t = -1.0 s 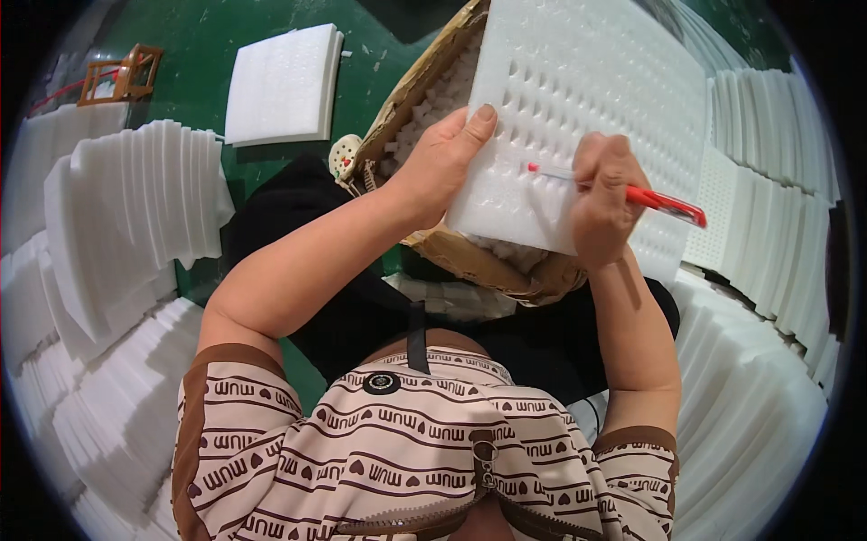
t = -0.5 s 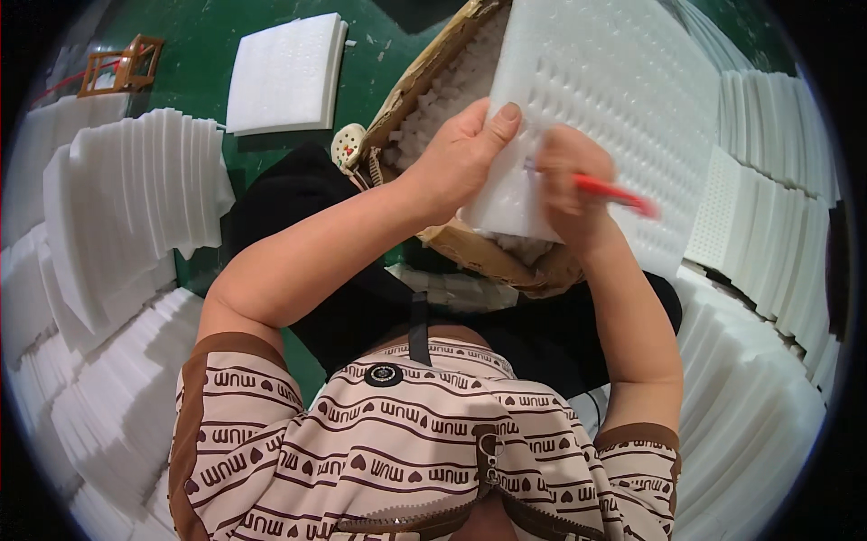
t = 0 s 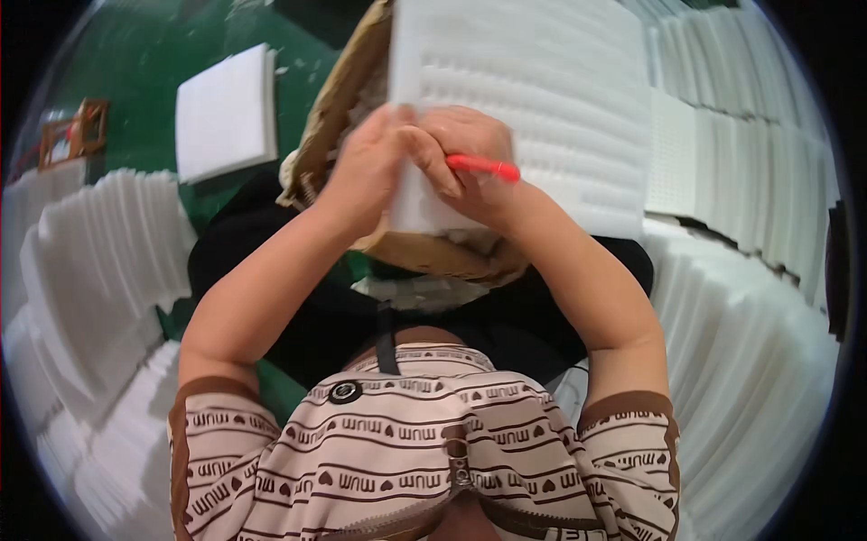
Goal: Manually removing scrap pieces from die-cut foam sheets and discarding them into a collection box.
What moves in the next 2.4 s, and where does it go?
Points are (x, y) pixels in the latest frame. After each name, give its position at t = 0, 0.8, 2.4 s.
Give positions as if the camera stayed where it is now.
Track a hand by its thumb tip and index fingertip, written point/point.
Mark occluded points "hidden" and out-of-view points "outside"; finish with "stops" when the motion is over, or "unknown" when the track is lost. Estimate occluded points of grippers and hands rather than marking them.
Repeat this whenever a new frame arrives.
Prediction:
white perforated foam sheet: (522, 101) (491, 83) (490, 92)
red pen: (467, 164) (626, 176) (584, 163)
left hand: (413, 133)/(431, 132) (367, 115)/(365, 97) unknown
right hand: (424, 133)/(439, 157) (605, 131)/(586, 169) (503, 141)/(512, 169)

